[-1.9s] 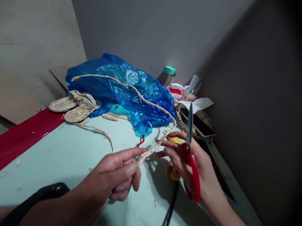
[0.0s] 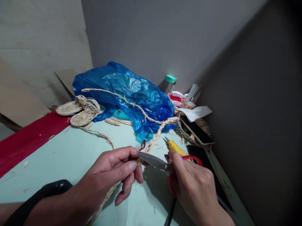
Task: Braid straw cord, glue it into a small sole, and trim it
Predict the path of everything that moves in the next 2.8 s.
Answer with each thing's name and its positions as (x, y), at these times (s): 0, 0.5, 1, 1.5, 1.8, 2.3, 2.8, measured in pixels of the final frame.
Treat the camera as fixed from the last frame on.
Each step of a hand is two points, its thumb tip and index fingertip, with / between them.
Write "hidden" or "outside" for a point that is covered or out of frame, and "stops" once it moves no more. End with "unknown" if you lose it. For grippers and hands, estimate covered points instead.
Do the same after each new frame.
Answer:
red-handled scissors: (169, 168) (175, 158) (168, 163) (171, 162) (174, 158) (170, 158) (168, 159)
left hand: (142, 162)/(144, 172) (139, 151)/(144, 148) (143, 157)/(153, 152) (146, 161)/(154, 154) (143, 158)/(148, 148) (142, 156)/(143, 146) (142, 156)/(142, 148)
right hand: (179, 165)/(168, 158) (170, 161)/(169, 154) (164, 162)/(165, 150) (179, 163)/(170, 151) (173, 161)/(171, 159) (167, 165)/(167, 154) (167, 164)/(166, 150)

